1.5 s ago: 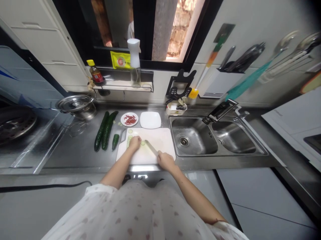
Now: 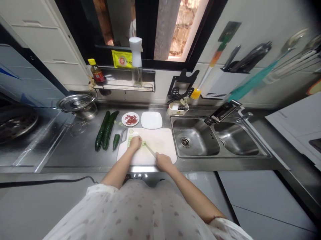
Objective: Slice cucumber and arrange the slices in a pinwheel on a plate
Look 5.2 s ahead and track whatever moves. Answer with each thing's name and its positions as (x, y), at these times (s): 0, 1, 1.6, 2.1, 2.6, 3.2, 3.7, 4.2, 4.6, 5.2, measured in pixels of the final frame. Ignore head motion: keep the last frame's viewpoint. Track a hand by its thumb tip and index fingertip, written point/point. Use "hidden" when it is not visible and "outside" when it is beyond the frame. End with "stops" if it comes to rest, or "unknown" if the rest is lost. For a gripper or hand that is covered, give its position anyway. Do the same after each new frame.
kitchen knife with black handle: (154, 154) (154, 154) (152, 152) (154, 155) (152, 153) (154, 155) (156, 157) (157, 158) (160, 152) (162, 148)
thin cucumber slice: (144, 143) (144, 143) (143, 143) (144, 144) (144, 143) (144, 143) (144, 143) (144, 143) (145, 143) (130, 148)
left hand: (140, 140)/(141, 141) (140, 141)/(141, 141) (140, 140)/(141, 141) (140, 140)/(141, 141) (140, 141)/(141, 141) (140, 140)/(141, 141) (141, 140)/(142, 141) (143, 143)/(142, 141) (143, 142)/(143, 142) (129, 148)/(129, 147)
right hand: (159, 158)/(156, 157) (159, 158)/(157, 157) (157, 156)/(155, 155) (159, 159)/(157, 157) (158, 157)/(155, 155) (160, 159)/(157, 158) (161, 161)/(158, 160) (162, 162)/(160, 162) (164, 156)/(163, 156) (166, 151)/(165, 150)

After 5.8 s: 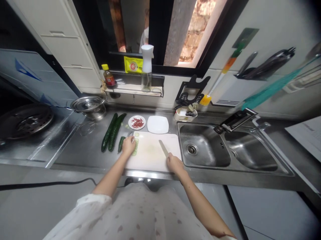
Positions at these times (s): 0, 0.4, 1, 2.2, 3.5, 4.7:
kitchen knife with black handle: (167, 153) (167, 153) (167, 154) (167, 154) (162, 161) (162, 160)
thin cucumber slice: (136, 135) (137, 135) (136, 135) (152, 149) stops
left hand: (134, 141)/(134, 138) (136, 136)/(136, 134) (135, 135)/(136, 135) (149, 147)/(151, 146) stops
right hand: (169, 157)/(169, 157) (169, 158)/(169, 157) (169, 158)/(169, 157) (169, 158)/(169, 157) (167, 165)/(167, 165) (166, 165)/(165, 164)

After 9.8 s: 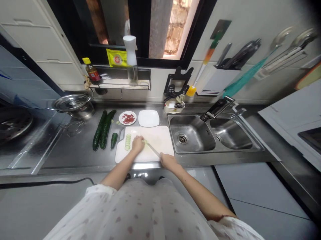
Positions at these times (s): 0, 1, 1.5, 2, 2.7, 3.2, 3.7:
kitchen knife with black handle: (158, 154) (158, 153) (157, 152) (165, 148) (166, 143) stops
thin cucumber slice: (145, 141) (140, 144) (127, 149) stops
left hand: (142, 142)/(143, 140) (139, 145)/(139, 144) (125, 149)/(126, 148) (124, 150)/(125, 149) (125, 151)/(126, 149) (131, 141)/(131, 139) (139, 130)/(137, 127)
right hand: (162, 158)/(161, 158) (161, 157)/(162, 157) (161, 156)/(161, 157) (166, 144)/(166, 145) (168, 143)/(170, 142) (166, 144)/(169, 144) (165, 136)/(166, 134)

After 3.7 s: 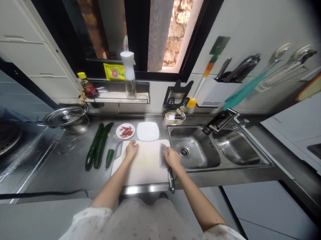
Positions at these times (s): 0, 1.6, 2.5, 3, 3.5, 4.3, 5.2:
white square plate: (148, 131) (144, 150) (142, 165) (141, 169) stops
thin cucumber slice: (125, 169) (125, 169) (125, 169) (125, 169) (125, 169) (124, 170) (137, 172)
left hand: (137, 145)/(135, 142) (134, 161)/(132, 162) (133, 171)/(130, 173) (130, 171)/(129, 171) (120, 174)/(118, 172) (122, 171)/(122, 171) (139, 172)/(139, 170)

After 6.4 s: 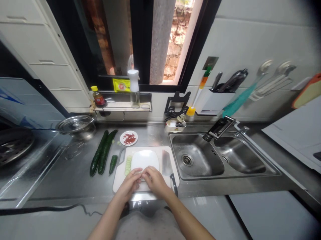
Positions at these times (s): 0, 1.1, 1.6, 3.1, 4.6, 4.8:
thin cucumber slice: (142, 173) (141, 163) (142, 160) (142, 159) (144, 155) (144, 154)
left hand: (142, 173)/(143, 169) (141, 163)/(139, 156) (142, 160)/(140, 151) (141, 158)/(141, 150) (142, 153)/(144, 150) (142, 153)/(144, 150)
right hand: (144, 174)/(144, 178) (144, 164)/(142, 165) (144, 162)/(143, 163) (144, 161)/(144, 164) (146, 159)/(146, 159) (145, 158)/(146, 159)

